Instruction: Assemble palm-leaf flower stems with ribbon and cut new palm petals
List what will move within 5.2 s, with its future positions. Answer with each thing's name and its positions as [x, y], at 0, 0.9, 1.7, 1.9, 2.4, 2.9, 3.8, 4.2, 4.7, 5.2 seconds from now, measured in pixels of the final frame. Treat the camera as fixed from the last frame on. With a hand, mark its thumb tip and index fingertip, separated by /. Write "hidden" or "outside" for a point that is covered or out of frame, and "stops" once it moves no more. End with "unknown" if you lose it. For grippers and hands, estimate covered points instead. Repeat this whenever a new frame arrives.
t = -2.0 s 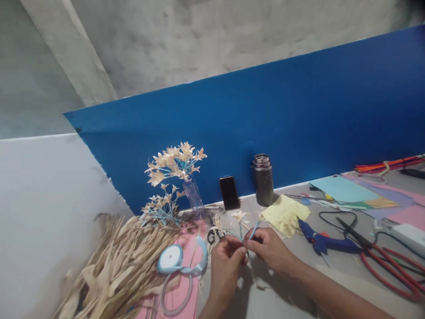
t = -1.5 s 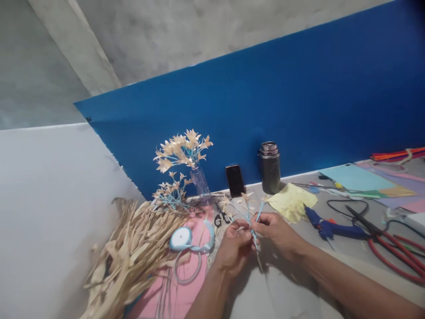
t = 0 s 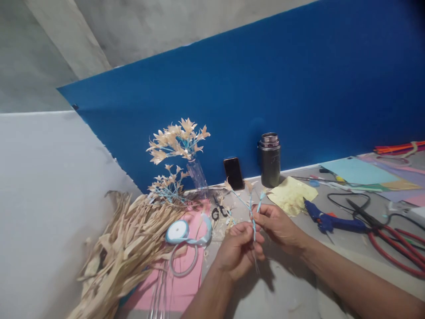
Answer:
branched palm-leaf flower sprig with blue stems: [250, 209] [252, 208] [256, 206] [256, 204] [257, 204] [253, 210] [247, 219] [247, 213] [244, 213] [248, 214]
left hand: [256, 228]/[259, 233] [259, 230]/[257, 235] [261, 233]/[264, 236] [255, 224]/[256, 227] [261, 234]/[262, 242] [260, 230]/[263, 240] [257, 223]/[258, 231] [257, 222]/[256, 225] [251, 219]/[255, 230] [251, 222]/[256, 234]
right hand: [251, 213]/[255, 224] [252, 209]/[256, 219] [256, 209]/[258, 217] [255, 203]/[264, 214] [256, 206]/[258, 212] [254, 212]/[257, 218] [245, 226]/[251, 232] [249, 215]/[253, 222] [247, 215]/[250, 221] [246, 218]/[251, 222]

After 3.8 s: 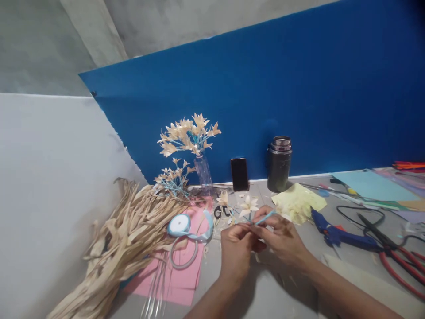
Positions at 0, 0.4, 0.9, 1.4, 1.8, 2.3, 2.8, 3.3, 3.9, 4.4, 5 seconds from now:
branched palm-leaf flower sprig with blue stems: [251, 222] [251, 215] [248, 216] [252, 217] [253, 215] [255, 210] [256, 209] [262, 204] [265, 203] [273, 191] [261, 205]
left hand: [260, 227]/[261, 235] [261, 226]/[260, 229] [256, 222]/[259, 234] [255, 225]/[258, 238] [252, 229]/[258, 237] [258, 225]/[262, 237] [260, 231]/[265, 244] [259, 236]/[264, 240] [266, 245]/[266, 251] [238, 225]/[238, 232] [235, 232]/[236, 233]
right hand: [249, 228]/[254, 235] [253, 218]/[257, 225] [252, 217]/[254, 224] [251, 221]/[254, 225] [252, 218]/[256, 226] [250, 222]/[256, 229] [252, 217]/[260, 232] [257, 213]/[260, 223] [264, 219]/[263, 231] [259, 207]/[265, 219] [257, 221]/[259, 228]

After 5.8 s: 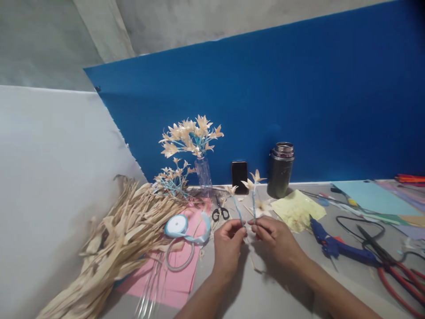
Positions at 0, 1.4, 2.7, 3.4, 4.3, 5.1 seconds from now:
branched palm-leaf flower sprig with blue stems: [255, 208] [245, 221] [244, 217] [247, 216] [249, 219] [258, 217]
single palm-leaf flower on blue stem: [237, 206] [223, 209] [226, 207] [222, 207] [232, 203] [246, 209]
left hand: [246, 231]/[247, 227] [234, 221]/[234, 220] [238, 223]/[234, 227] [241, 223]/[235, 227] [244, 223]/[242, 230] [246, 229]/[244, 231]
right hand: [253, 225]/[250, 233] [247, 238]/[253, 254] [246, 239]/[249, 246] [244, 235]/[249, 247] [244, 236]/[247, 247] [262, 232]/[274, 243]

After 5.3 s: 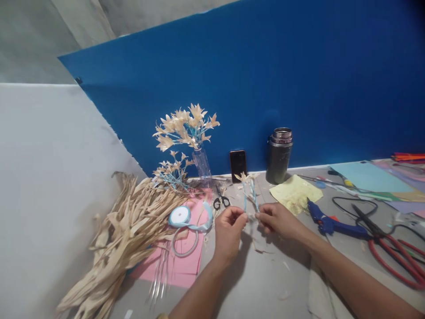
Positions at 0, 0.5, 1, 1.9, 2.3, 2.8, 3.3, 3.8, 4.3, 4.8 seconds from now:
branched palm-leaf flower sprig with blue stems: [256, 201] [249, 205] [248, 207] [246, 209] [246, 209] [245, 206] [244, 208] [246, 209] [247, 208] [243, 206]
single palm-leaf flower on blue stem: [245, 195] [237, 201] [234, 205] [231, 207] [231, 209] [231, 209] hidden hidden hidden hidden
left hand: [246, 215]/[245, 217] [249, 219]/[249, 220] [250, 223]/[250, 220] [251, 222]/[248, 224] [252, 219]/[246, 221] [253, 218]/[244, 220] [253, 219]/[245, 219] [253, 220]/[251, 221] [255, 220]/[248, 221] [251, 216]/[245, 218]
right hand: [256, 214]/[265, 225] [250, 225]/[258, 234] [251, 225]/[257, 233] [247, 215]/[254, 222] [248, 214]/[255, 221] [251, 209]/[256, 216] [249, 215]/[254, 222] [247, 213]/[248, 215] [251, 209]/[256, 218] [247, 216]/[252, 220]

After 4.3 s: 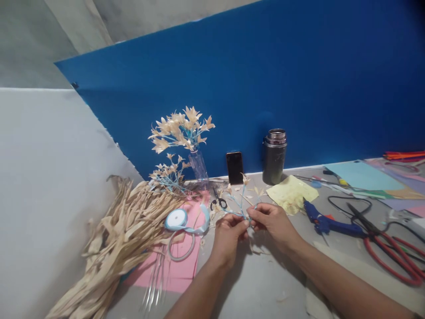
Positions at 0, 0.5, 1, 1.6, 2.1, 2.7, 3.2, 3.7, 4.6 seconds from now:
branched palm-leaf flower sprig with blue stems: [242, 209] [239, 207] [240, 206] [242, 205] [244, 204] [251, 203] [251, 202] [248, 200] [253, 201]
left hand: [251, 221]/[244, 222] [247, 217]/[241, 220] [246, 218]/[244, 220] [247, 218]/[242, 214] [244, 217]/[244, 218] [250, 224]/[248, 214] [258, 230]/[247, 210] [252, 223]/[252, 224] unknown
right hand: [247, 210]/[252, 219] [243, 217]/[248, 222] [245, 214]/[250, 227] [245, 213]/[253, 225] [249, 211]/[256, 222] [249, 210]/[254, 221] [250, 209]/[256, 219] [249, 209]/[255, 220] [253, 206]/[259, 218]

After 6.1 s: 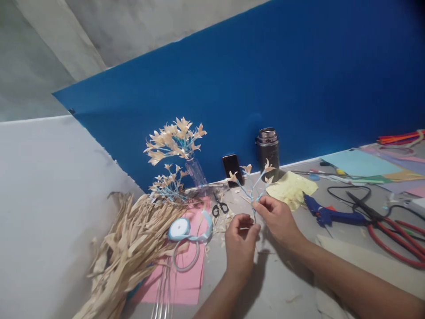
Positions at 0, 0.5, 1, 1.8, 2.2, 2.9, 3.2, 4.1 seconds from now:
branched palm-leaf flower sprig with blue stems: [252, 196] [253, 196] [254, 193] [255, 193] [254, 195] [241, 208] [242, 208] [228, 204]
left hand: [255, 223]/[253, 221] [256, 225]/[259, 228] [259, 230]/[259, 232] [260, 228]/[259, 230] [260, 234]/[261, 242] [253, 221]/[251, 227] [254, 223]/[250, 229] [241, 213]/[238, 222]
right hand: [253, 202]/[261, 212] [253, 201]/[262, 212] [254, 200]/[262, 211] [255, 199]/[264, 211] [255, 199]/[262, 210] [245, 214]/[252, 227] [244, 214]/[252, 225] [241, 221]/[241, 223]

